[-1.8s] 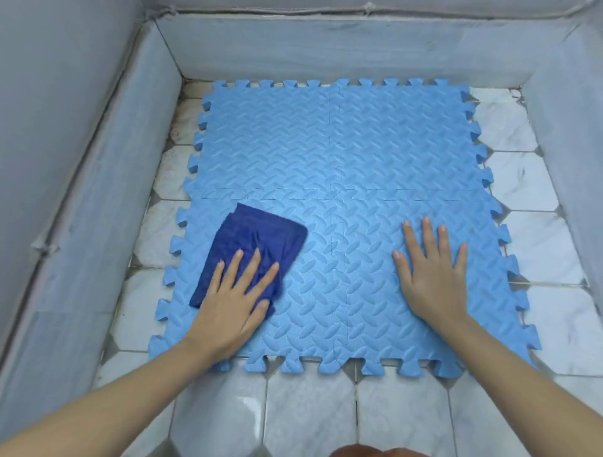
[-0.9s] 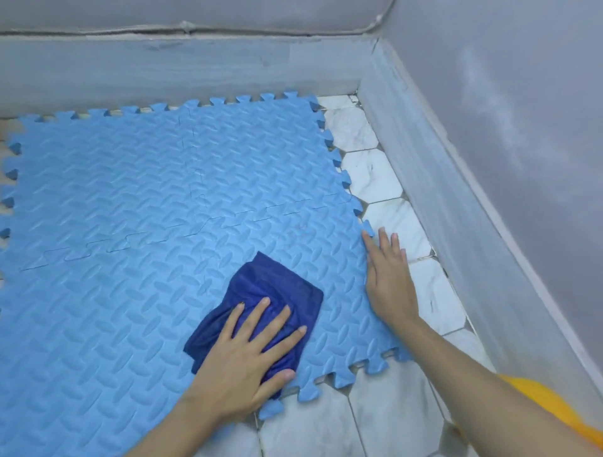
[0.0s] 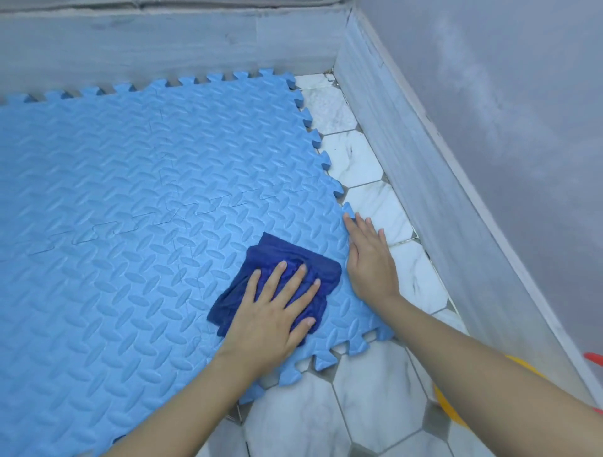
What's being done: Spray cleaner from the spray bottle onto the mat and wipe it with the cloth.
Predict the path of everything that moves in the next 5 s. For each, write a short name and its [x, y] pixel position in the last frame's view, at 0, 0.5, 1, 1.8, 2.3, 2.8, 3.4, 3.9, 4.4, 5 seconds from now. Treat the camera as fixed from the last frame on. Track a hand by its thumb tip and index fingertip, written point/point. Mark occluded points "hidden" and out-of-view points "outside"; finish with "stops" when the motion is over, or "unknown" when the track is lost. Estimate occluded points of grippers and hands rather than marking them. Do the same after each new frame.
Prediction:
dark blue cloth: [276, 287] [238, 274] [234, 185] [203, 227] [130, 149] [151, 282] [169, 255] [135, 233] [171, 240] [308, 300]
left hand: [308, 321]/[308, 287] [268, 322]/[267, 291] [264, 189]/[262, 163] [217, 249]/[221, 227] [154, 144]/[140, 122] [146, 319]/[167, 282] [191, 308]/[183, 251] [158, 255]/[136, 212] [194, 261]/[189, 229] [325, 335]/[339, 304]
right hand: [356, 241]/[348, 216] [328, 233]/[333, 210] [299, 217]/[299, 192] [299, 217]/[301, 195] [272, 202]/[282, 177] [273, 202]/[283, 177] [270, 204]/[282, 178] [268, 228]/[281, 197] [269, 222]/[281, 191] [438, 296]/[458, 263]

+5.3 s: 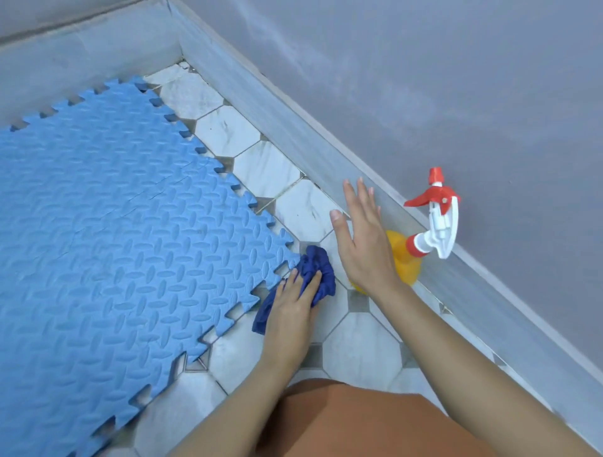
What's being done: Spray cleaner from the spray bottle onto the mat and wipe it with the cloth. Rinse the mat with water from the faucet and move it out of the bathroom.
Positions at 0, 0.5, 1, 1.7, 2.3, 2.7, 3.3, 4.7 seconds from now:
blue foam puzzle mat: [99, 231] [99, 231] [99, 231] [79, 240] outside outside outside outside
dark blue cloth: [297, 285] [306, 301] [306, 301] hidden hidden hidden hidden hidden
left hand: [317, 298]/[316, 275] [310, 258]/[299, 229] outside outside outside outside outside outside
right hand: [337, 211]/[348, 179] [330, 208]/[339, 177] [135, 162]/[143, 111] [127, 121]/[164, 122] outside outside unknown

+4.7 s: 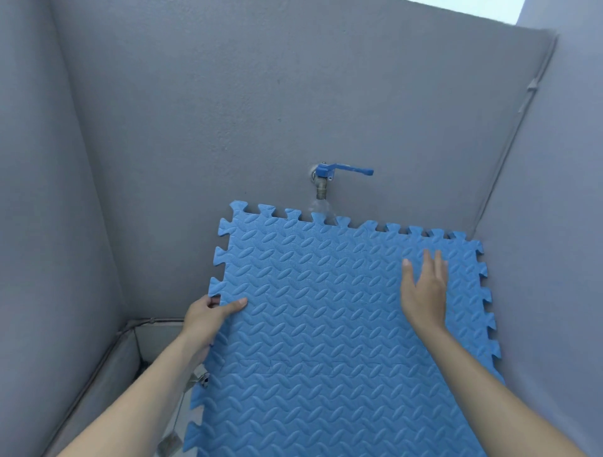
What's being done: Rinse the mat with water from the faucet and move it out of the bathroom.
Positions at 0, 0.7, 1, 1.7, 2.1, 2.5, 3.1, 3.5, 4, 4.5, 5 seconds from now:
blue foam puzzle mat: [349, 369] [279, 374] [321, 387] [309, 377] [299, 374] [308, 366] [306, 374] [308, 384] [316, 394] [302, 395] [300, 387]
left hand: [247, 299]/[236, 299] [151, 309]/[144, 304] [203, 300]/[189, 299] [192, 299]/[173, 302] [187, 300]/[170, 310] [186, 303]/[170, 308] [197, 307]/[182, 313] [196, 306]/[177, 310] [194, 352]/[180, 331] [173, 366]/[147, 380] [190, 416]/[147, 340]
right hand: [410, 261]/[432, 251] [257, 298]/[258, 266] [355, 321]/[367, 293] [349, 322]/[362, 292] [373, 432]/[363, 395] [224, 428]/[204, 400] [372, 234]/[375, 178] [370, 229]/[362, 173] [415, 366]/[427, 362] [410, 364]/[435, 348] [399, 388]/[434, 345]

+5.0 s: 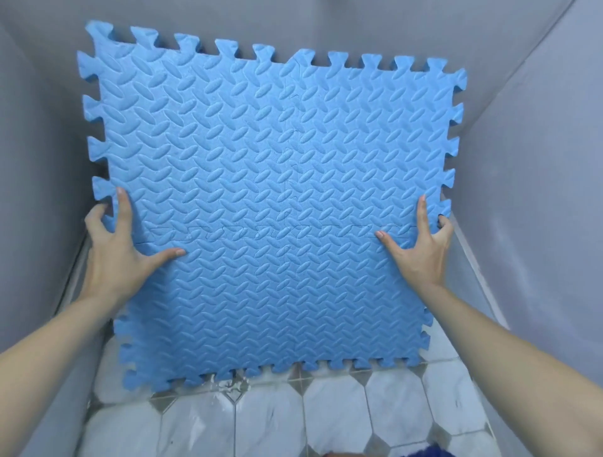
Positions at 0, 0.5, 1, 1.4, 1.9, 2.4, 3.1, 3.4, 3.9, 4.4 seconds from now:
blue foam puzzle mat: [285, 232] [281, 211] hidden hidden hidden hidden hidden hidden hidden hidden
left hand: [185, 252]/[121, 187] outside unknown
right hand: [378, 232]/[422, 198] [488, 176]/[511, 149] unknown

